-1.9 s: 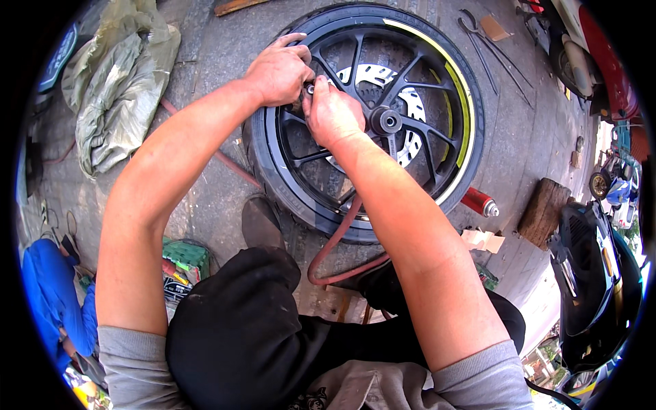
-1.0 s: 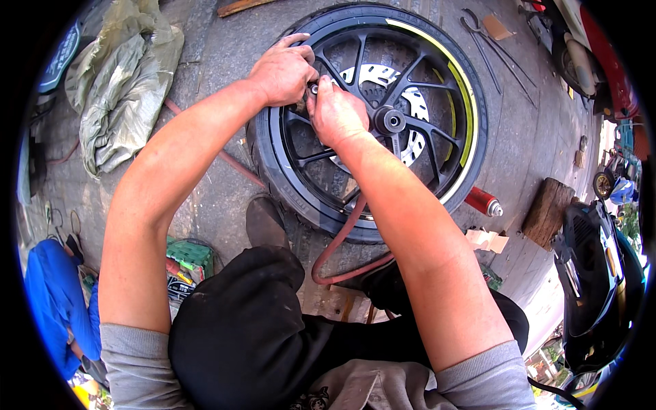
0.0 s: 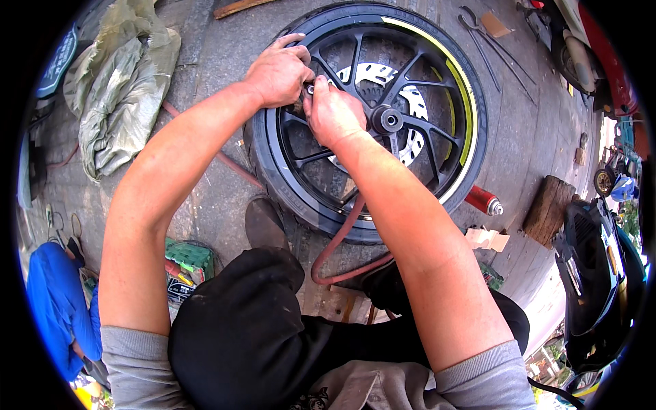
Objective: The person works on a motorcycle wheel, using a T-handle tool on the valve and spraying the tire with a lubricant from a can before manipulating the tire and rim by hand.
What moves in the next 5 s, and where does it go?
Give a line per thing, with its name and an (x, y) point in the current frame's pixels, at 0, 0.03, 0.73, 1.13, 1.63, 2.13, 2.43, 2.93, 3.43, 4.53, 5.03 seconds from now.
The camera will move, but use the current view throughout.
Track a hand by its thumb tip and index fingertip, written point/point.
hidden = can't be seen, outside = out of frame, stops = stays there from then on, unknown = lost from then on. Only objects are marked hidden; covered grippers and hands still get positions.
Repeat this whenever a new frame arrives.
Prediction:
red air hose with metal inflator chuck: (337, 238) (337, 238) (338, 239) (335, 243) (335, 242) (337, 240) (338, 239) (337, 240) (336, 241) (282, 243) (286, 230)
left hand: (299, 85)/(305, 84) (299, 85)/(305, 84) (297, 83)/(305, 81) (302, 86)/(303, 83) (304, 87)/(304, 83) (298, 83)/(306, 81) (298, 85)/(305, 84) (300, 84)/(303, 86) (299, 89)/(305, 85) (153, 178)/(165, 182) (172, 163)/(174, 159)
right hand: (307, 98)/(321, 86) (307, 98)/(321, 86) (306, 98)/(320, 90) (306, 96)/(323, 84) (306, 96)/(323, 88) (306, 97)/(322, 84) (306, 98)/(321, 88) (305, 99)/(321, 88) (306, 99)/(321, 88) (368, 199)/(368, 179) (477, 217)/(496, 191)

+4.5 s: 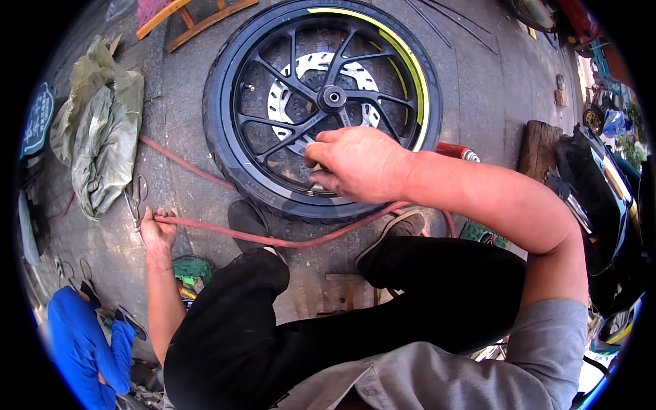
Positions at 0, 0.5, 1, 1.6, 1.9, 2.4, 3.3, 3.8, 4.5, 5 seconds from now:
black motorcycle wheel with tire and yellow rim stripe: (325, 108) (325, 108) (325, 108) (325, 108) (325, 108) (327, 107) (405, 139) (467, 149) (440, 103) (383, 83)
red air hose with metal inflator chuck: (277, 243) (283, 230) (424, 250) stops
red spray can: (456, 153) (456, 158) (340, 177) (142, 189) (145, 187) (154, 188) stops
left hand: (147, 202)/(159, 203) (161, 184)/(163, 181) (286, 216)/(273, 154) (154, 180)/(140, 182) (153, 189)/(144, 193) (198, 137)/(229, 131) unknown
right hand: (325, 172)/(322, 155) (460, 179)/(474, 148) (364, 180)/(363, 132) (278, 195)/(283, 150) (272, 218)/(277, 156) (264, 218)/(280, 168) (619, 252)/(510, 116) unknown

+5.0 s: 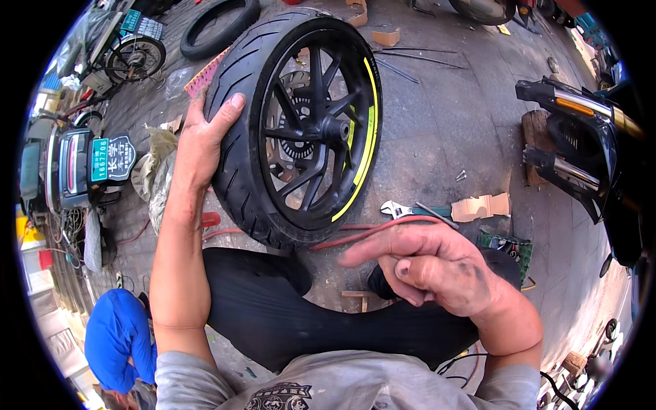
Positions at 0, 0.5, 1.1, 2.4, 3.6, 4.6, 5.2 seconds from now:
black motorcycle wheel with tire and yellow rim stripe: (294, 130) (293, 121) (307, 128) (305, 127) (304, 128) (307, 136) (361, 138)
left hand: (237, 94)/(224, 83) (239, 102)/(212, 96) (280, 113)/(232, 81) (278, 112)/(231, 80) (272, 107)/(232, 78) (283, 113)/(231, 91) (339, 117)/(349, 121)
right hand: (404, 269)/(350, 256) (492, 240)/(405, 245) (414, 156)/(390, 134) (322, 91)/(344, 72) (302, 107)/(322, 71) (357, 180)/(359, 169) (380, 78)/(368, 91)

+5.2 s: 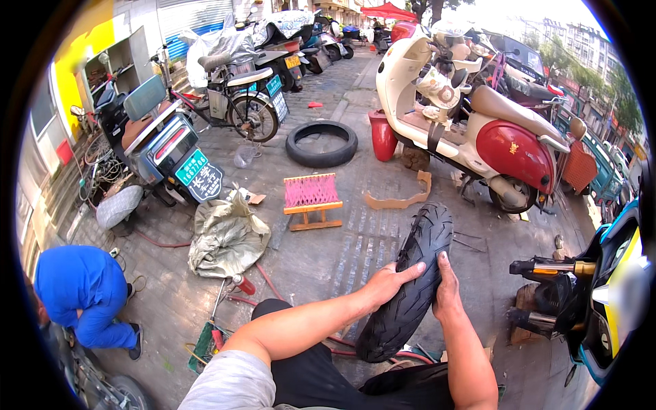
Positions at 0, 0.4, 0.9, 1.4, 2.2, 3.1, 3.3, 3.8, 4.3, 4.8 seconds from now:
black motorcycle wheel with tire and yellow rim stripe: (408, 284) (410, 276) (411, 274) (434, 269) (417, 266) (380, 289) (383, 288) (387, 286) (371, 285) (373, 291)
small metal valve core tool: hidden hidden hidden (310, 329) hidden (351, 259) (347, 270) (360, 275) (377, 284) (386, 281)
left hand: (420, 265)/(415, 270) (422, 243)/(419, 253) (439, 280)/(413, 275) (306, 325)/(303, 321) (311, 334)/(308, 332) (349, 254)/(347, 257) (342, 262)/(340, 268) (338, 255)/(341, 256) (336, 222)/(353, 234) (353, 226)/(372, 254)
right hand: (441, 253)/(427, 257) (437, 230)/(431, 241) (459, 255)/(461, 250) (497, 238)/(501, 231) (467, 267)/(475, 258) (351, 287)/(373, 257) (345, 282)/(357, 263) (356, 282)/(366, 264) (373, 280)/(372, 275) (392, 280)/(387, 277)

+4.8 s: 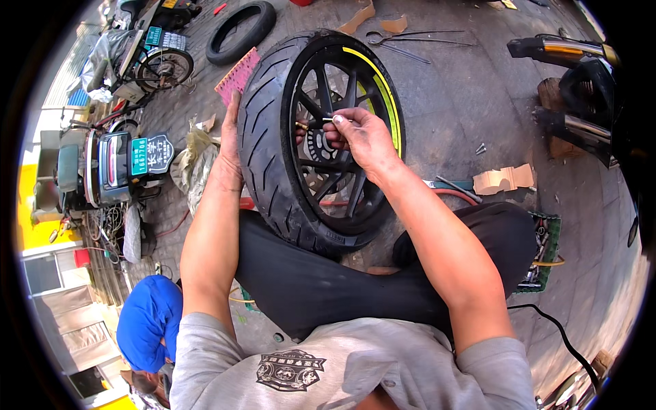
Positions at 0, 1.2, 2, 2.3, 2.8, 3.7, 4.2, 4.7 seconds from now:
small metal valve core tool: (333, 120) (329, 122) (333, 116) (331, 115) (332, 117) (387, 137) hidden hidden
left hand: (240, 88)/(293, 99) (238, 86)/(296, 92) (245, 82)/(297, 86) (248, 81)/(299, 84) (241, 86)/(300, 90) (234, 100)/(280, 102) (223, 109)/(276, 115) (225, 105)/(275, 112)
right hand: (338, 114)/(333, 114) (332, 125)/(335, 121) (333, 118)/(338, 115) (334, 113)/(341, 111) (330, 109)/(333, 118) (377, 131)/(383, 132) (400, 165)/(361, 176) (394, 129)/(366, 128)

